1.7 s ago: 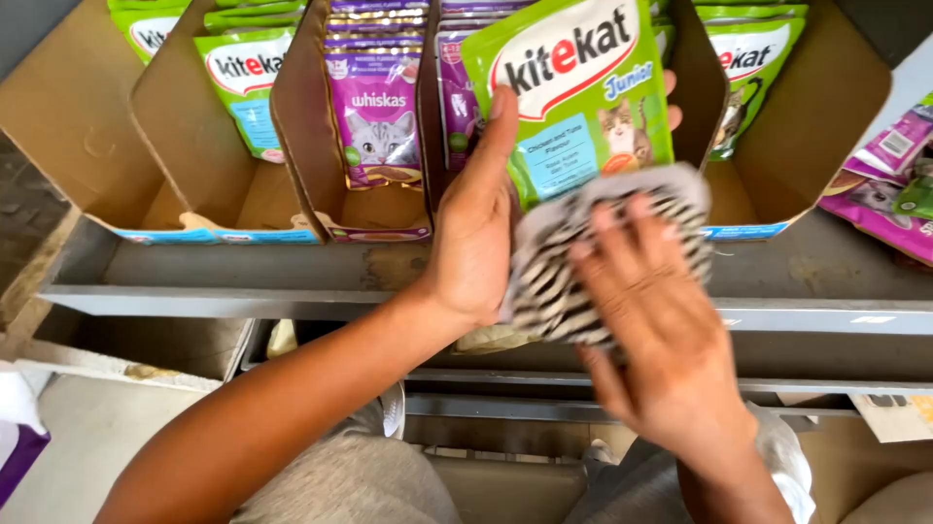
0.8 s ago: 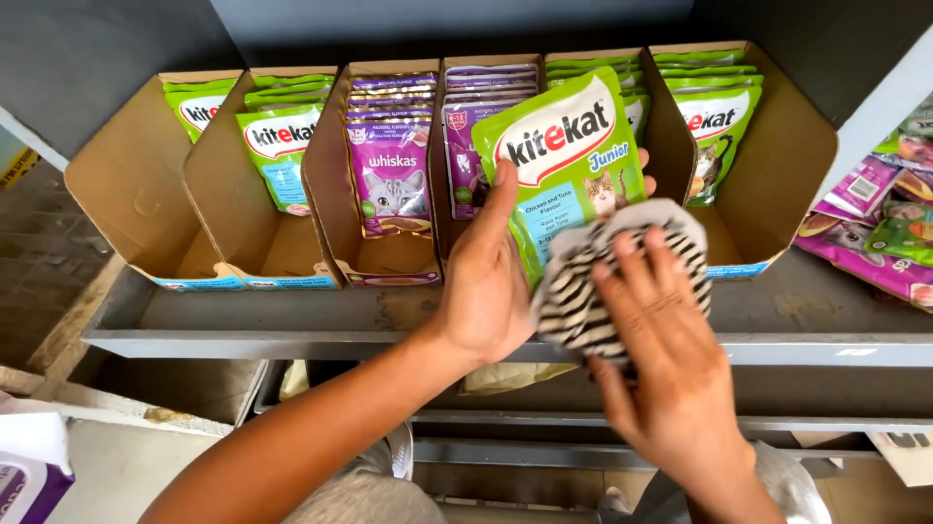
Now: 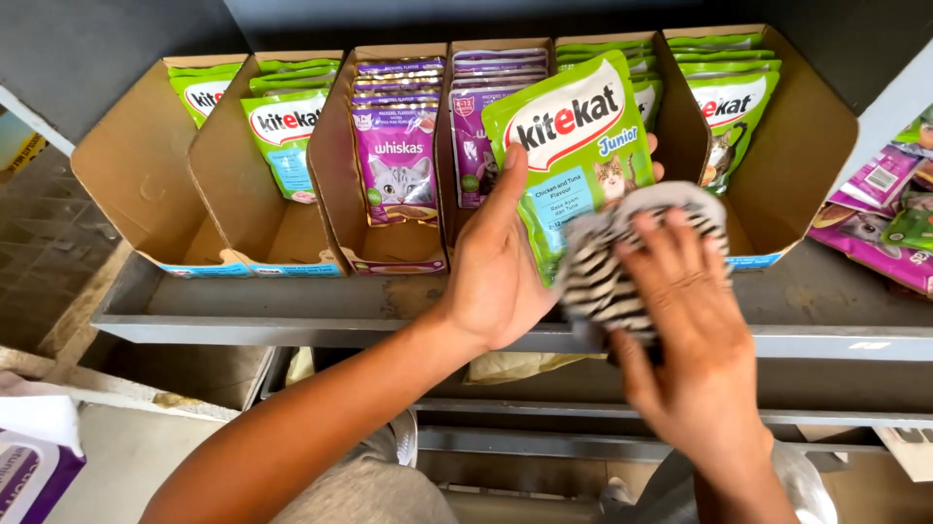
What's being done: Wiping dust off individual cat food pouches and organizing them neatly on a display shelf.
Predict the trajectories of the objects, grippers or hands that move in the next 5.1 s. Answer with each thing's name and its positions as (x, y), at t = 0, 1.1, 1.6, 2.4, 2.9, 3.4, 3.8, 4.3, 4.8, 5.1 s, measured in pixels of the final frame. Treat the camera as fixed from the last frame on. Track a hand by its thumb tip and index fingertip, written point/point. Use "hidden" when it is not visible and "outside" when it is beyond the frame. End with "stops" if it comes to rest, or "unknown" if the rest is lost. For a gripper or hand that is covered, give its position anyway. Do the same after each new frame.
green Kitekat Junior pouch: (573, 164) (659, 241) (647, 215) (642, 229) (671, 217) (634, 194) (631, 197) (590, 196) (582, 197) (578, 198)
black-and-white striped cloth: (634, 269) (680, 253) (622, 260) (641, 249) (671, 290) (831, 247) (614, 241) (568, 241) (572, 229) (572, 238)
left hand: (514, 151)/(612, 127) (560, 190)/(705, 190) (548, 181)/(659, 184) (537, 184)/(671, 182) (587, 197)/(678, 144) (605, 200)/(651, 196) (545, 191)/(644, 178) (485, 176)/(605, 158) (502, 172)/(612, 151) (505, 187)/(596, 165)
right hand: (616, 335)/(621, 250) (656, 301)/(701, 218) (571, 323)/(624, 236) (617, 290)/(648, 224) (618, 311)/(695, 240) (791, 297)/(877, 241) (593, 288)/(625, 214) (554, 287)/(578, 189) (545, 270)/(563, 174) (554, 282)/(568, 198)

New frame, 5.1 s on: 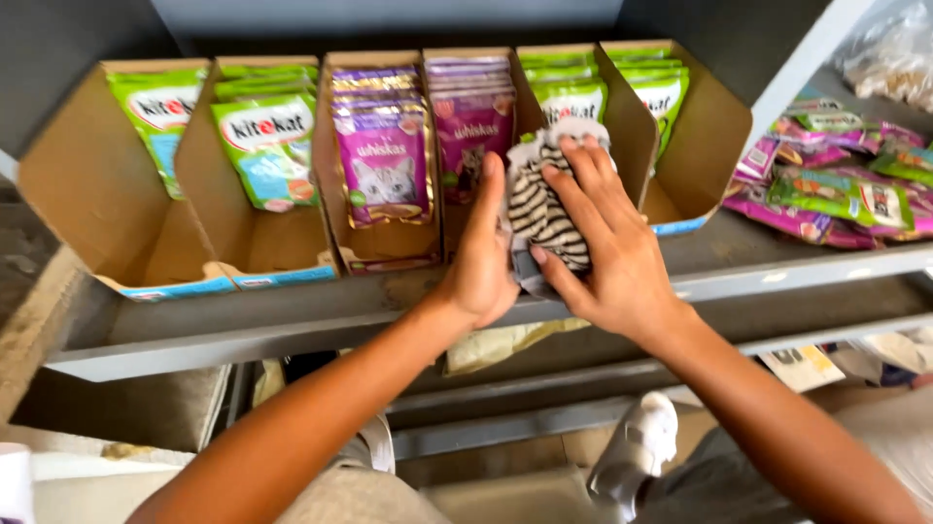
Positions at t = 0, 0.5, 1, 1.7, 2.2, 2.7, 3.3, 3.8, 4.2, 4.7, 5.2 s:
green Kitekat Junior pouch: (559, 169) (553, 170) (546, 177) (536, 187) (524, 176) (527, 172) (527, 177) (504, 165) (485, 156) (458, 143) (449, 153)
black-and-white striped cloth: (551, 207) (544, 202) (507, 184) (525, 211) (518, 207) (521, 196) (526, 218) (542, 200) (502, 234) (509, 249) (521, 231)
left hand: (489, 165)/(562, 144) (474, 167)/(559, 151) (431, 173)/(499, 144) (455, 172)/(530, 148) (442, 165)/(516, 140) (432, 170)/(515, 142) (435, 171)/(516, 148) (441, 179)/(538, 128) (373, 161)/(480, 140) (397, 149)/(454, 131) (395, 156)/(457, 126)
right hand: (536, 249)/(548, 171) (539, 266)/(528, 183) (484, 238)/(498, 177) (512, 268)/(511, 182) (506, 266)/(500, 179) (512, 256)/(511, 165) (522, 283)/(502, 203) (529, 247)/(533, 160) (507, 296)/(476, 220) (512, 317)/(479, 241) (517, 293)/(500, 209)

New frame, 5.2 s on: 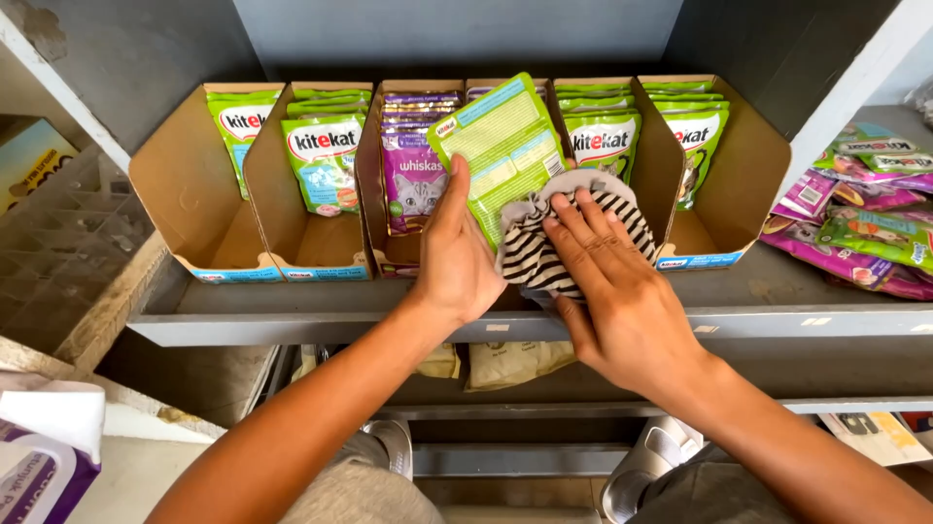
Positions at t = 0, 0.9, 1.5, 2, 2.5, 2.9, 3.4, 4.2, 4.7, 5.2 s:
green Kitekat Junior pouch: (507, 163) (575, 161) (618, 159) (489, 226) outside (256, 49) (305, 107) (279, 103) (249, 109) (222, 80)
black-and-white striped cloth: (569, 240) (548, 212) (662, 229) (573, 249) (367, 282) (278, 259) (282, 254) (290, 257) (382, 297) (540, 398)
left hand: (458, 162)/(517, 139) (479, 184)/(558, 159) (549, 197)/(531, 99) (433, 225)/(456, 143) outside (182, 18)/(182, 8) (265, 64)/(272, 42) (307, 169)/(318, 161) (273, 159)/(270, 111) (300, 246)/(282, 212)
right hand: (560, 301)/(550, 218) (531, 265)/(527, 183) (633, 221)/(636, 193) (542, 273)/(549, 250) (357, 308)/(340, 240) (288, 286)/(243, 216) (294, 282)/(255, 218) (292, 285)/(261, 238) (388, 314)/(347, 246) (556, 433)/(540, 378)

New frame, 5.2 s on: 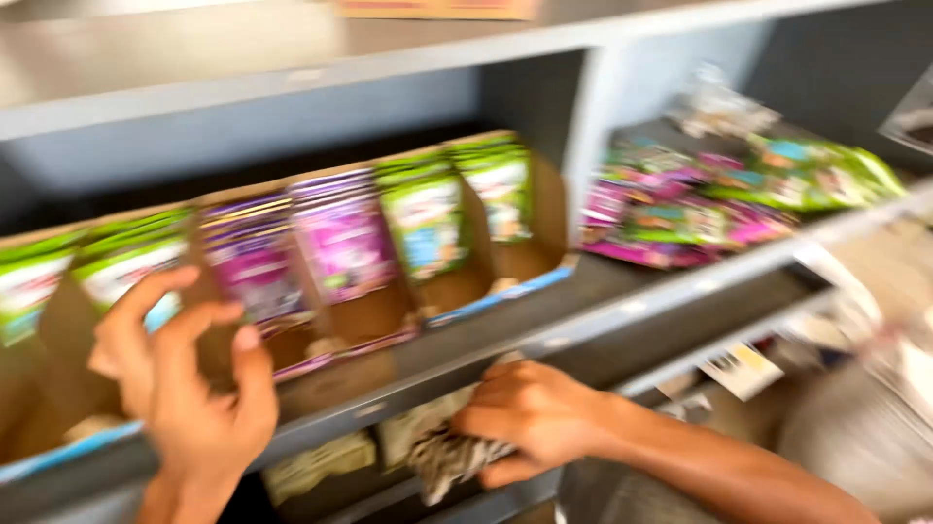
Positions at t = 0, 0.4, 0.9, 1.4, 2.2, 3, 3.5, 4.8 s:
black-and-white striped cloth: (459, 444) (513, 450) (555, 436) (567, 423) (591, 395) (479, 249) (449, 264) (471, 235)
green Kitekat Junior pouch: (678, 223) (678, 223) (678, 223) (898, 207) (695, 199) (441, 234) (448, 242) (461, 236)
left hand: (249, 331)/(234, 306) (627, 307)/(644, 294) (730, 211)/(737, 209) (756, 246)/(746, 247) (623, 218)/(621, 216) (387, 234)/(464, 214) (380, 244)/(449, 224) (388, 241)/(472, 215)
right hand: (473, 474)/(459, 426) (536, 465)/(524, 435) (578, 452)/(577, 428) (556, 487)/(554, 472) (595, 410)/(574, 363) (466, 289)/(470, 223) (439, 317)/(428, 246) (460, 286)/(459, 223)

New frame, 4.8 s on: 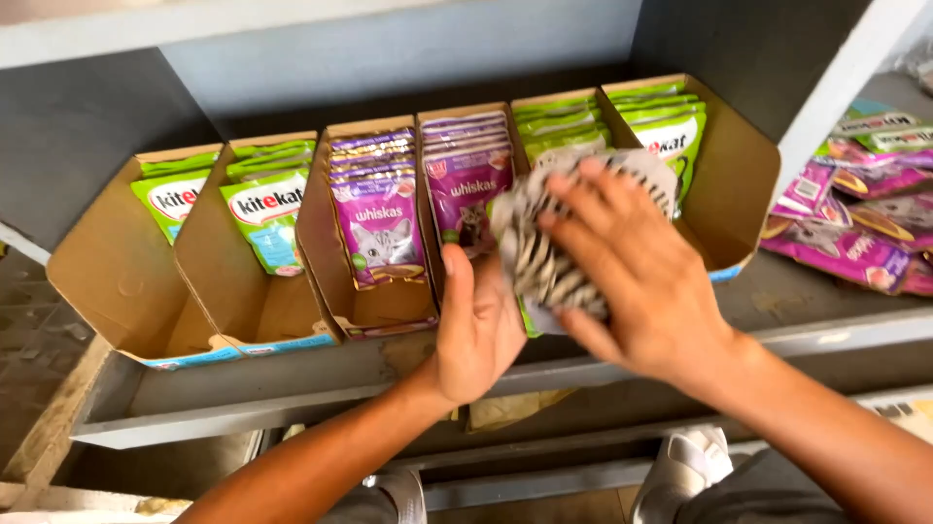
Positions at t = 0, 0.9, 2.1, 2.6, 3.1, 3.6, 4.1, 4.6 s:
black-and-white striped cloth: (569, 233) (564, 266) (578, 257) (555, 287) (576, 263) (561, 284) (551, 296) (568, 281)
green Kitekat Junior pouch: (561, 240) (566, 263) (552, 254) (550, 265) (566, 273) (557, 263) (539, 255) (541, 258)
left hand: (452, 249)/(567, 201) (452, 233)/(565, 223) (444, 244)/(561, 216) (462, 245)/(547, 231) (467, 245)/(575, 221) (455, 249)/(554, 232) (444, 243)/(552, 240) (438, 242)/(544, 225)
right hand: (552, 303)/(552, 216) (549, 326)/(532, 244) (557, 312)/(559, 228) (544, 351)/(527, 269) (559, 308)/(559, 228) (553, 337)/(543, 259) (534, 360)/(524, 282) (552, 331)/(547, 249)

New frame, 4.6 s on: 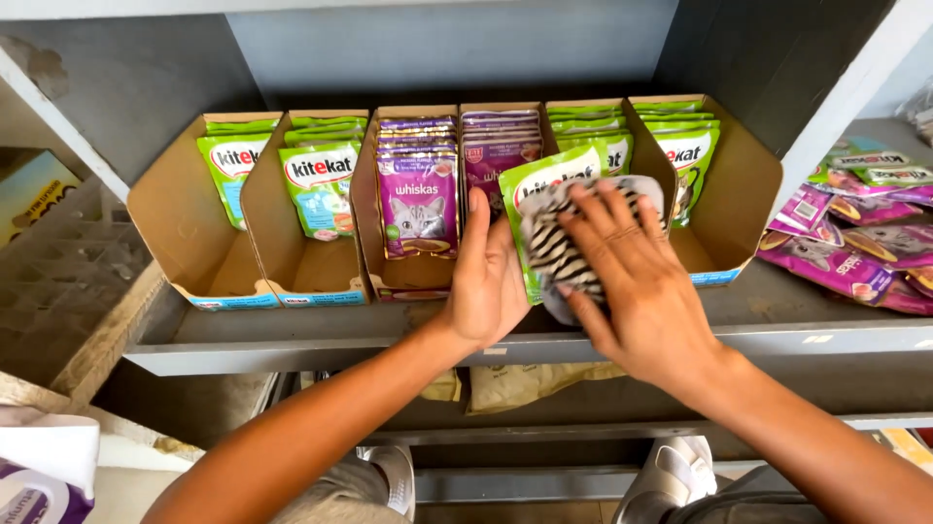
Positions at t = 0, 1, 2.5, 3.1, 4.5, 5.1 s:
black-and-white striped cloth: (583, 243) (577, 228) (574, 245) (580, 242) (546, 255) (550, 252)
green Kitekat Junior pouch: (561, 221) (550, 203) (508, 174) (510, 178) (545, 198) (570, 232)
left hand: (471, 200)/(566, 193) (453, 181)/(558, 166) (452, 170)/(519, 153) (455, 170)/(525, 157) (448, 188)/(556, 180) (467, 190)/(574, 204)
right hand: (564, 289)/(568, 212) (556, 281)/(559, 203) (561, 304)/(551, 227) (566, 299)/(558, 227) (547, 316)/(526, 241) (525, 317)/(515, 240)

